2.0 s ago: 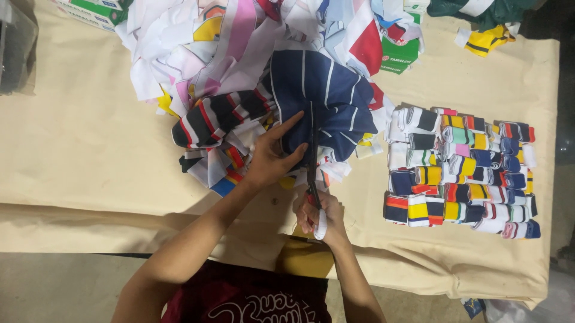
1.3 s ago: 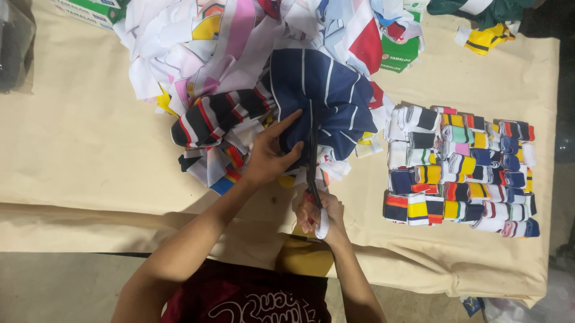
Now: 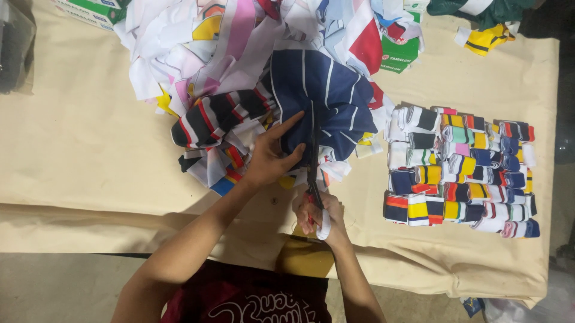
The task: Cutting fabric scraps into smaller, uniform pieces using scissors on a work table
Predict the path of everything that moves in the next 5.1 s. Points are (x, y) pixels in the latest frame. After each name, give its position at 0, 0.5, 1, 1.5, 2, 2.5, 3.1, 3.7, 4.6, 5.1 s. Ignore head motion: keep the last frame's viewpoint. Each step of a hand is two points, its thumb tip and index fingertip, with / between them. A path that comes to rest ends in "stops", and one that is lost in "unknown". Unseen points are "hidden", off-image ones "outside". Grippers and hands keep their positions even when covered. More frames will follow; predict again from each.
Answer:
left hand: (304, 146)/(301, 111) (307, 147)/(304, 112) (306, 148)/(304, 113) (305, 149)/(304, 115) (305, 149)/(304, 115) (304, 150)/(304, 116) (305, 150)/(305, 115) (298, 134)/(292, 102) (297, 135)/(288, 97) (307, 145)/(299, 106)

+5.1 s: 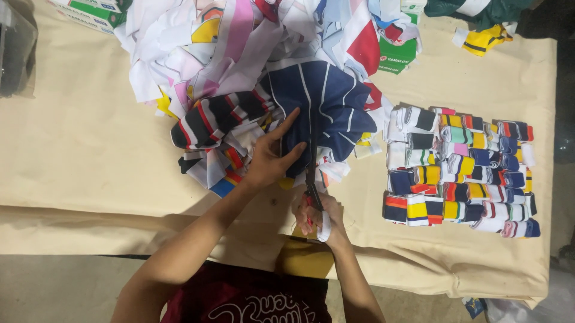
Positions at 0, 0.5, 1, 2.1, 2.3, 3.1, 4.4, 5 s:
left hand: (305, 146)/(297, 108) (307, 148)/(301, 109) (306, 146)/(300, 108) (304, 144)/(300, 108) (305, 145)/(300, 108) (305, 143)/(301, 116) stops

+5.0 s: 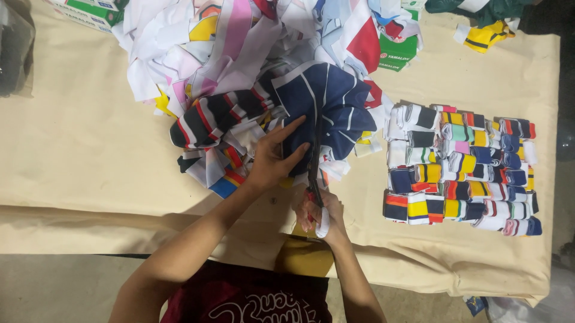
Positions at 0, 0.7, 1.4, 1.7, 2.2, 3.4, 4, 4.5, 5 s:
left hand: (306, 146)/(302, 118) (306, 147)/(304, 119) (303, 142)/(299, 112) (298, 138)/(294, 108) (298, 138)/(294, 112) (302, 153)/(300, 112) (301, 156)/(299, 117) stops

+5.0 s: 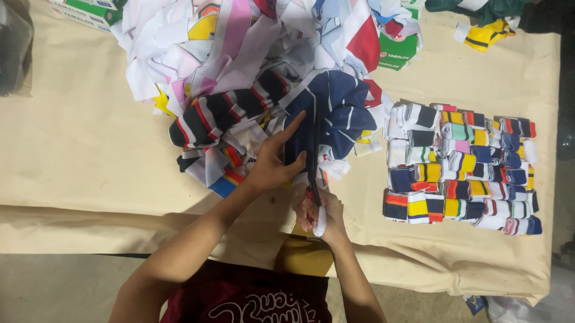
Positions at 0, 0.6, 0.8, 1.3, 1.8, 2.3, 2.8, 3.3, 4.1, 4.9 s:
left hand: (302, 157)/(300, 117) (298, 148)/(299, 115) (297, 145)/(299, 115) (298, 136)/(297, 109) (295, 138)/(294, 105) (300, 142)/(298, 109) (301, 142)/(300, 108) (299, 146)/(299, 113) stops

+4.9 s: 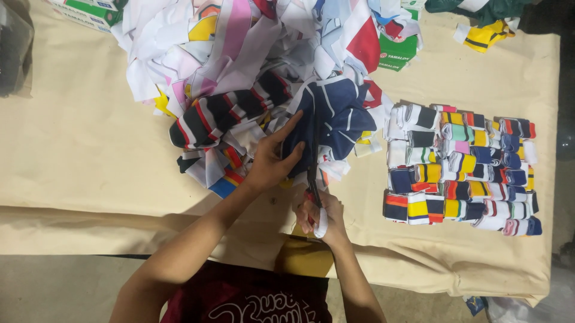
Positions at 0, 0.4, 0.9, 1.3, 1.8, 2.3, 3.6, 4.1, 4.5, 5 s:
left hand: (299, 146)/(298, 113) (302, 145)/(301, 110) (301, 145)/(300, 110) (302, 146)/(302, 111) (304, 151)/(306, 115) (304, 150)/(306, 114) (305, 142)/(305, 123) stops

